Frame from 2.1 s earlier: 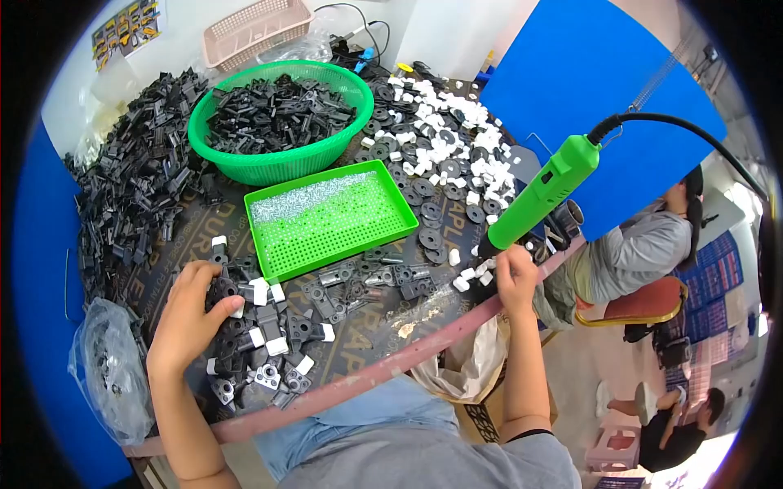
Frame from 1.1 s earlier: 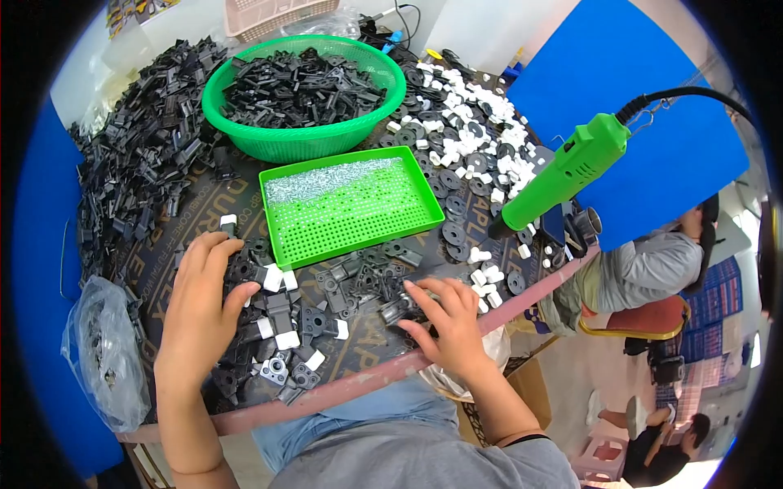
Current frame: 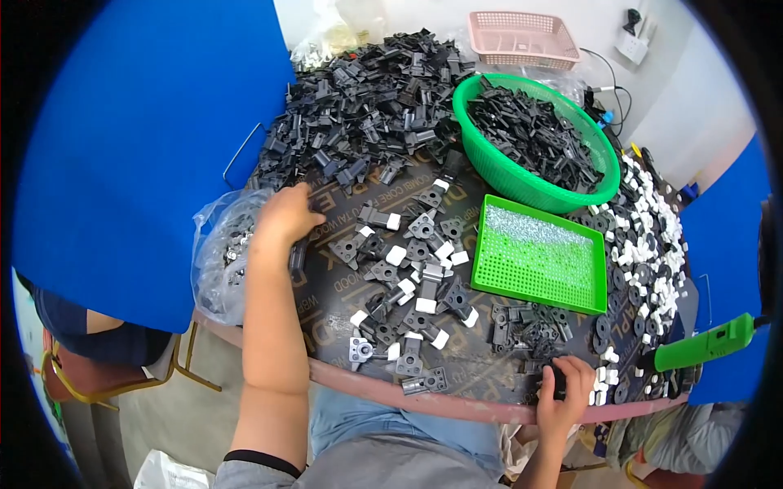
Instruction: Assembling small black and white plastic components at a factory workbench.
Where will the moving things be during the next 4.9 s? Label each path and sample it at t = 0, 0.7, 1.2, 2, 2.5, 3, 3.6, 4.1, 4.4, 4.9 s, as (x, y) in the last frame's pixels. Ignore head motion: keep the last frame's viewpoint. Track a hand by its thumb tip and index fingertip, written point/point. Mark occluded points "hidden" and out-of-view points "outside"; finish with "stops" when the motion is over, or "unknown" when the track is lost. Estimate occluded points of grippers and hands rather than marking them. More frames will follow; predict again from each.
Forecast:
black plastic housing half: hidden (415, 202) (494, 314) (498, 305) (495, 320) (496, 336) (498, 329) (488, 281) (466, 248) (471, 285)
black plastic housing half: hidden (536, 365) (537, 353) (505, 327) (498, 327) (494, 342) (496, 334) (487, 286) (466, 253) (472, 289)
white plastic cap: hidden hidden hidden hidden hidden (601, 390) (594, 386) (517, 309) (520, 277) (504, 291)
left hand: (318, 221)/(308, 194) (404, 190)/(420, 172) (494, 312)/(509, 297) (480, 324)/(518, 275) (481, 332)/(513, 294) (494, 344)/(506, 327) (490, 343)/(501, 315) (483, 284)/(487, 266) (464, 249)/(465, 235) (469, 292)/(471, 275)
right hand: (550, 371)/(560, 364) (588, 392)/(598, 386) (537, 376)/(543, 362) (531, 337)/(519, 339) (522, 336)/(511, 334) (502, 350)/(514, 342) (585, 389)/(597, 384) (508, 318)/(518, 297) (507, 290)/(516, 274) (496, 304)/(493, 288)

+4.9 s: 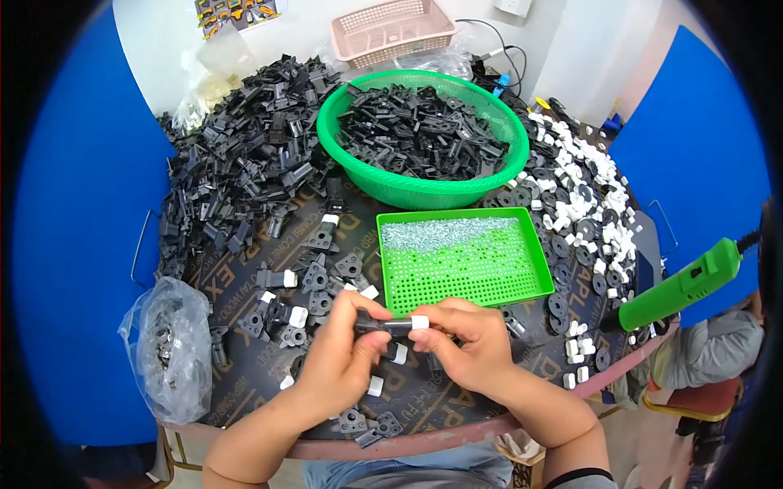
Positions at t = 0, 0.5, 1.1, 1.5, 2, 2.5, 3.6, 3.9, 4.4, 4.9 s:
black plastic housing half: (384, 325) (352, 393) (392, 395) stops
black plastic housing half: (387, 329) (352, 395) (392, 397) stops
white plastic cap: (420, 323) (380, 392) (414, 379) stops
black plastic housing half: hidden hidden hidden (319, 299) (383, 322) (392, 331) (378, 330) (405, 354) (393, 347) (380, 324)
black plastic housing half: hidden hidden hidden (463, 341) (424, 321) (408, 332) (379, 335) (407, 359) (397, 352) (382, 329)
white plastic cap: hidden hidden hidden hidden hidden (571, 380) (571, 380) (562, 375) (448, 346) (424, 320)
left hand: (383, 334)/(379, 316) (252, 265)/(233, 250) (220, 330)/(209, 312) (302, 286)/(313, 256) (398, 344)/(388, 276) (416, 357)/(397, 288) (376, 337)/(377, 309) (409, 367)/(404, 335) (397, 363)/(402, 333) (390, 338)/(389, 316)
right hand: (420, 335)/(411, 318) (385, 406)/(382, 386) (488, 331)/(495, 322) (461, 353)/(471, 335) (446, 319)/(439, 307) (431, 323)/(431, 311) (534, 388)/(558, 375) (562, 387)/(573, 379) (445, 355)/(447, 332) (426, 336)/(425, 314)

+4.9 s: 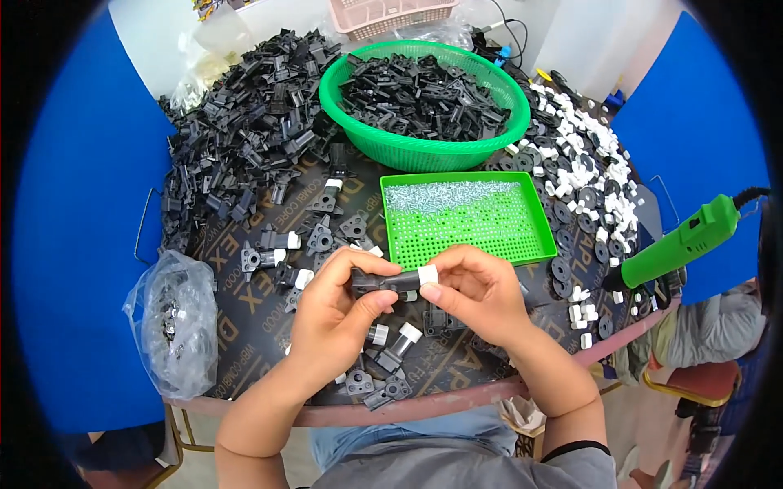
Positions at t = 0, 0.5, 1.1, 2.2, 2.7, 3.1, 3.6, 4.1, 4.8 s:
black plastic housing half: (384, 281) (410, 319) (395, 313) (412, 323) stops
black plastic housing half: (387, 286) (412, 322) (395, 316) (412, 325) stops
white plastic cap: (428, 276) (448, 316) (425, 303) stops
black plastic housing half: hidden hidden hidden (303, 219) (377, 272) (393, 276) (379, 283) (428, 316) (401, 283)
black plastic housing half: hidden hidden hidden (479, 296) (394, 273) (397, 281) (380, 289) (429, 321) (403, 288)
white plastic cap: hidden hidden hidden hidden hidden hidden hidden (511, 315) (441, 284)
left hand: (395, 295)/(393, 273) (404, 328)/(407, 308) (273, 213)/(255, 183) (287, 211)/(295, 206) (360, 259)/(385, 239) (383, 299)/(397, 266) (371, 280)/(383, 260) (426, 335)/(429, 305) (398, 296)/(398, 272)
right hand: (430, 294)/(429, 271) (439, 330)/(448, 317) (430, 315)/(433, 301) (481, 315)/(485, 280) (424, 268)/(423, 249) (422, 278)/(425, 259) (521, 325)/(539, 319) (520, 321)/(525, 308) (444, 271)/(442, 267)

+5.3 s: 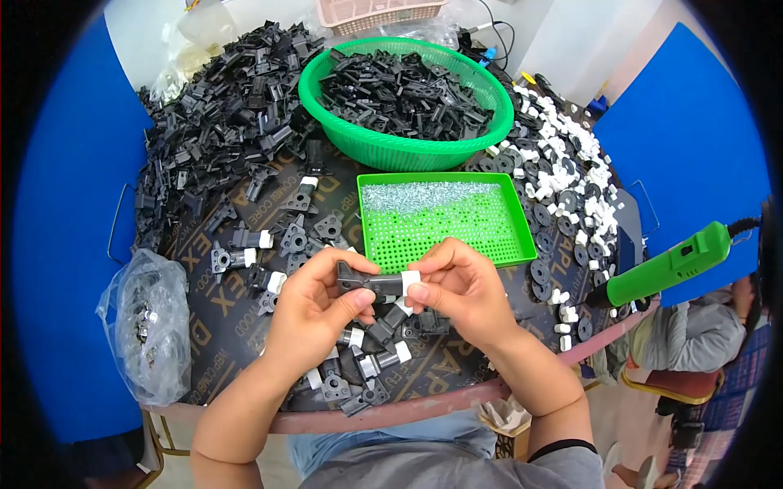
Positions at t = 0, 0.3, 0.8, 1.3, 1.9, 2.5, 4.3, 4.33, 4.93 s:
black plastic housing half: (369, 281) (375, 298) (358, 337) (358, 337) (358, 337) (358, 337) hidden hidden hidden
black plastic housing half: (372, 286) (378, 302) (358, 339) (358, 339) (358, 339) (358, 339) hidden hidden hidden
white plastic cap: (411, 284) (414, 297) (378, 316) (378, 316) (378, 316) (378, 316) hidden hidden hidden
black plastic housing half: (220, 216) (220, 216) (221, 215) (289, 218) (361, 262) (299, 233) (371, 292) (373, 291) (366, 294)
black plastic housing half: hidden hidden hidden (449, 295) (376, 298) hidden (379, 298) (380, 297) (359, 299)
left hand: (371, 294)/(371, 270) (380, 311)/(387, 288) (217, 221)/(210, 197) (297, 238)/(289, 191) (357, 272)/(358, 243) (292, 235)/(291, 206) (368, 311)/(368, 254) (369, 313)/(370, 257) (362, 296)/(362, 276)
right hand: (412, 291)/(418, 272) (410, 305)/(419, 287) (436, 265)/(436, 251) (449, 306)/(455, 284) (417, 306)/(422, 289) (399, 342)/(389, 324) (396, 304)/(400, 288) (394, 305)/(398, 290) (562, 341)/(575, 330)

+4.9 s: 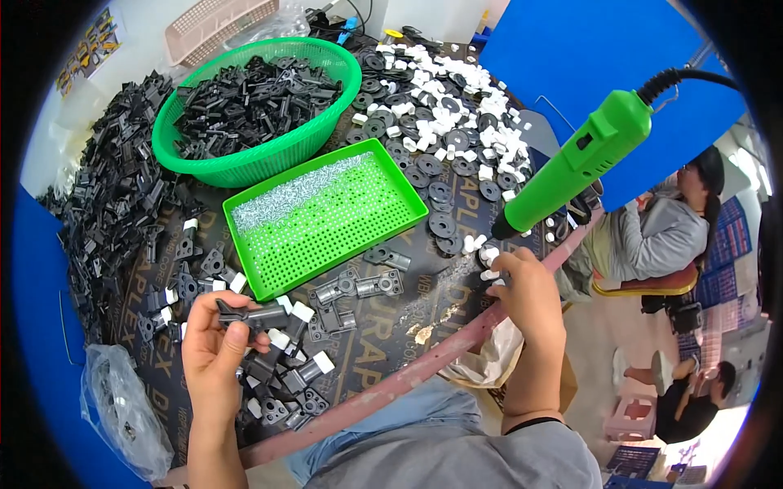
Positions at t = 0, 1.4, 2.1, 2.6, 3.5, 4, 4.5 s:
black plastic housing half: (251, 315) (299, 323) (293, 328) stops
black plastic housing half: (253, 320) (302, 326) (293, 331) stops
white plastic cap: (492, 275) (334, 313) (301, 313) stops
black plastic housing half: hidden hidden (153, 230) (215, 284) (234, 294) (252, 305) (250, 299)
black plastic housing half: hidden hidden hidden (368, 281) (249, 290) (259, 309) (253, 304)
left hand: (242, 320)/(240, 300) (288, 339)/(283, 316) (160, 242)/(142, 232) (178, 270)/(203, 233) (252, 323)/(205, 265) (236, 327)/(216, 296) (223, 307)/(221, 286)
right hand: (496, 285)/(505, 269) (324, 327)/(333, 304) (343, 264)/(351, 265) (369, 294)/(358, 271) (264, 318)/(255, 301) (258, 321)/(263, 307) (474, 269)/(493, 253)

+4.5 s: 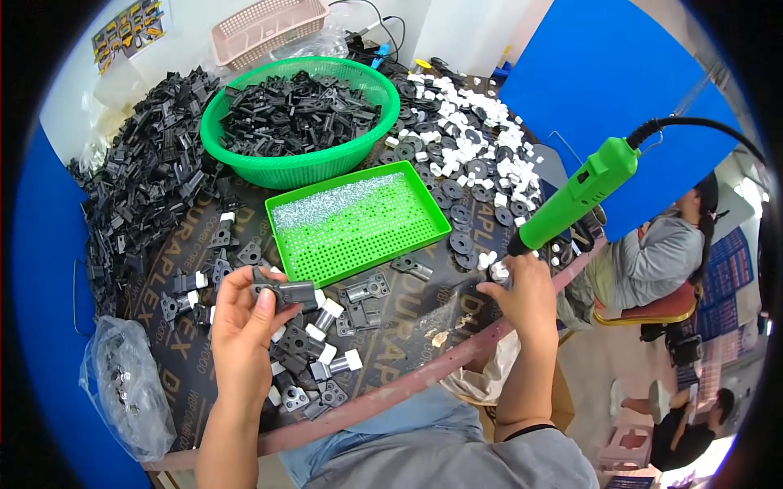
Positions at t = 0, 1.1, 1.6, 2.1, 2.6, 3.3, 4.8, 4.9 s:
black plastic housing half: (284, 291) (287, 295) (305, 311) (321, 322) (321, 322) (321, 322) hidden hidden
black plastic housing half: (286, 296) (290, 300) (308, 314) (322, 325) (322, 324) (322, 324) hidden hidden
white plastic cap: hidden (314, 280) (321, 305) (325, 305) (331, 307) stops
black plastic housing half: hidden hidden hidden (142, 263) (139, 261) (107, 266) (287, 291) (291, 291)
black plastic housing half: hidden hidden hidden hidden hidden (336, 262) (290, 296) (293, 296)
left hand: (265, 291)/(263, 272) (282, 305)/(277, 288) (301, 323)/(296, 302) (151, 267)/(135, 250) (145, 272)/(131, 249) (107, 259)/(95, 254) (277, 303)/(270, 278) (279, 304)/(272, 278)
right hand: (486, 284)/(504, 270) (317, 295)/(311, 270) (323, 319)/(317, 299) (318, 299)/(315, 288) (371, 302)/(354, 287) (360, 267)/(361, 253) (487, 295)/(495, 282) (501, 288)/(508, 276)

